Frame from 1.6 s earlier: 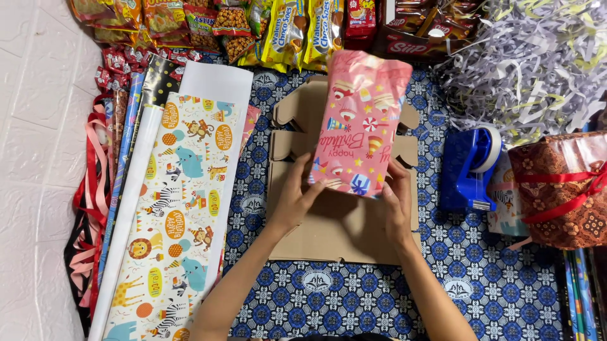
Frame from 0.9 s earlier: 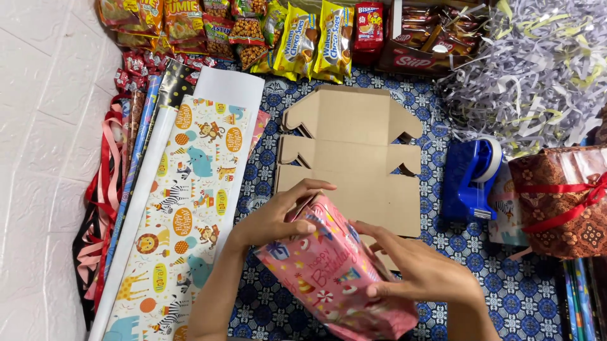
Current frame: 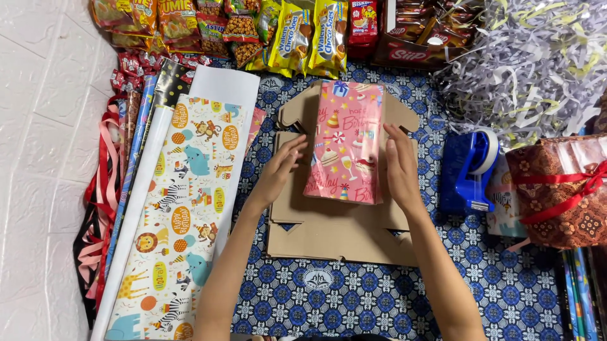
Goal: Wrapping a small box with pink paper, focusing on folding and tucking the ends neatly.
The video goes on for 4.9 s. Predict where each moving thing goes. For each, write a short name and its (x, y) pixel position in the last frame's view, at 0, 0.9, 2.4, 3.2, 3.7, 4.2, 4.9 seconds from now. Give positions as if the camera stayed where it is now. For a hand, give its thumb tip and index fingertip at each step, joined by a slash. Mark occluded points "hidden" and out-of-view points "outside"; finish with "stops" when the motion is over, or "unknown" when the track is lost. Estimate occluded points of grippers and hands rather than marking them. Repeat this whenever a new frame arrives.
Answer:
left hand: (297, 152)/(307, 136) (307, 161)/(311, 159) (307, 158)/(314, 170) (314, 161)/(319, 170) (316, 162)/(317, 177) (320, 162)/(318, 180) (329, 166)/(314, 188)
right hand: (390, 142)/(385, 126) (388, 166)/(382, 160) (386, 167)/(383, 168) (381, 170)/(374, 182) (378, 170)/(371, 180) (367, 172)/(365, 182) (359, 171)/(358, 181)

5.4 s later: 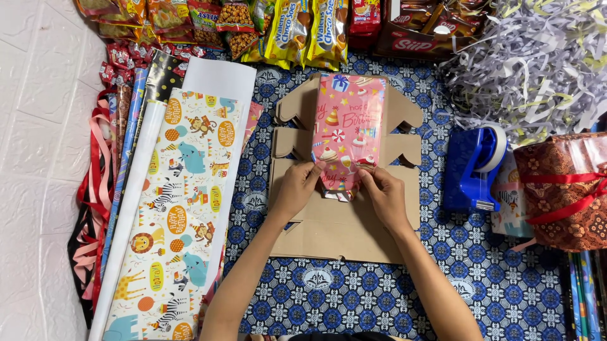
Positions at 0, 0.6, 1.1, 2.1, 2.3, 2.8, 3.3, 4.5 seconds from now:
left hand: (323, 163)/(315, 184) (329, 169)/(321, 175) (328, 164)/(307, 156) (318, 170)/(328, 157) (312, 169)/(328, 144) (308, 165)/(330, 145) (317, 165)/(327, 144) (308, 167)/(326, 145)
right hand: (360, 172)/(358, 179) (353, 177)/(359, 180) (353, 175)/(375, 176) (369, 174)/(357, 149) (375, 174)/(357, 149) (370, 173)/(357, 148) (289, 192)/(289, 186) (383, 172)/(376, 128)

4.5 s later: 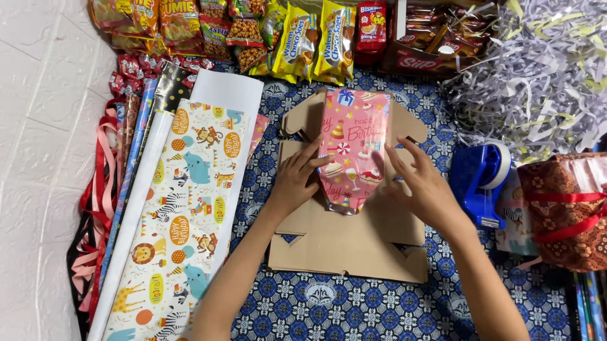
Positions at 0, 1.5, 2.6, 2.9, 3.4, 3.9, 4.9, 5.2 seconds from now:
small box wrapped in pink birthday paper: (354, 142) (355, 139) (355, 138) (355, 137) (355, 137) (357, 137) (376, 186) (373, 177)
left hand: (315, 180)/(334, 159) (323, 173)/(349, 172) (326, 178)/(351, 181) (327, 181)/(347, 180) (332, 190)/(330, 180) (335, 190)/(341, 181) (357, 214)/(358, 199) (344, 210)/(337, 179)
right hand: (391, 187)/(386, 143) (371, 179)/(359, 175) (369, 182)/(359, 186) (373, 184)/(364, 186) (358, 201)/(366, 187) (359, 203)/(365, 186) (408, 197)/(398, 203) (412, 206)/(422, 172)

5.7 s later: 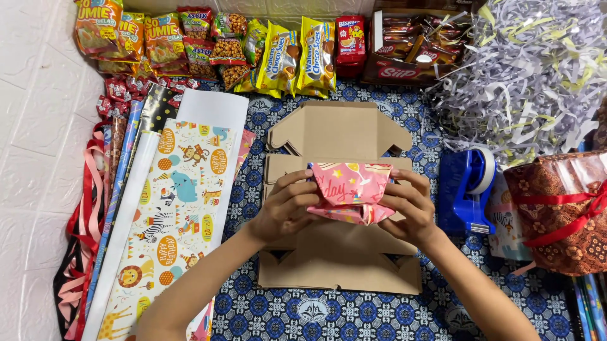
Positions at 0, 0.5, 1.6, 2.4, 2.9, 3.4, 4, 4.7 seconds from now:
left hand: (324, 216)/(321, 198) (334, 218)/(320, 204) (332, 209)/(339, 205) (330, 207)/(340, 205) (323, 220)/(317, 197) (320, 217)/(319, 205) (324, 215)/(326, 204) (334, 208)/(348, 200)
right hand: (372, 211)/(376, 197) (365, 214)/(372, 204) (369, 204)/(379, 198) (371, 214)/(378, 178) (389, 226)/(392, 198) (387, 217)/(387, 210) (371, 215)/(388, 204) (372, 200)/(369, 198)

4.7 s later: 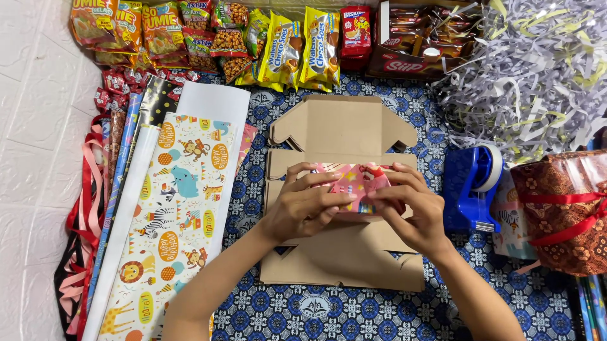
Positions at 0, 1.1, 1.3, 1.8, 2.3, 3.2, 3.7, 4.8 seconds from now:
left hand: (338, 207)/(352, 199) (335, 195)/(359, 179) (335, 199)/(357, 178) (335, 205)/(355, 176) (336, 204)/(353, 170) (354, 207)/(348, 171) (362, 226)/(353, 173) (361, 232)/(346, 174)
right hand: (377, 199)/(374, 197) (377, 186)/(371, 180) (375, 188)/(364, 177) (379, 191)/(366, 171) (380, 193)/(365, 163) (384, 191)/(365, 166) (382, 197)/(384, 173) (374, 192)/(376, 183)

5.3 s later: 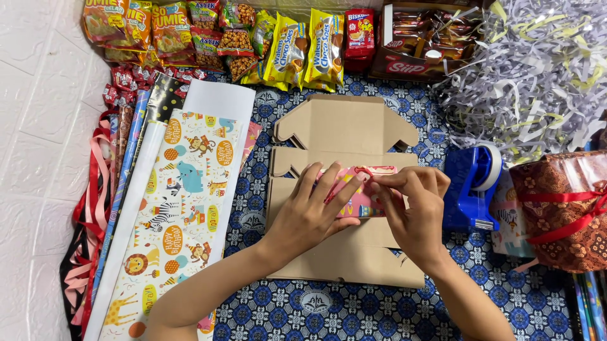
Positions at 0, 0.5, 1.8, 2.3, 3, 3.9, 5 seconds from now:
left hand: (362, 223)/(361, 177) (362, 229)/(357, 174) (363, 202)/(351, 199) (367, 212)/(362, 188) (364, 198)/(359, 194) (326, 220)/(327, 202) (341, 217)/(340, 205)
right hand: (375, 183)/(380, 181) (374, 190)/(375, 178) (376, 206)/(382, 192) (383, 206)/(390, 194) (383, 201)/(388, 200) (400, 224)/(399, 206) (379, 218)/(384, 208)

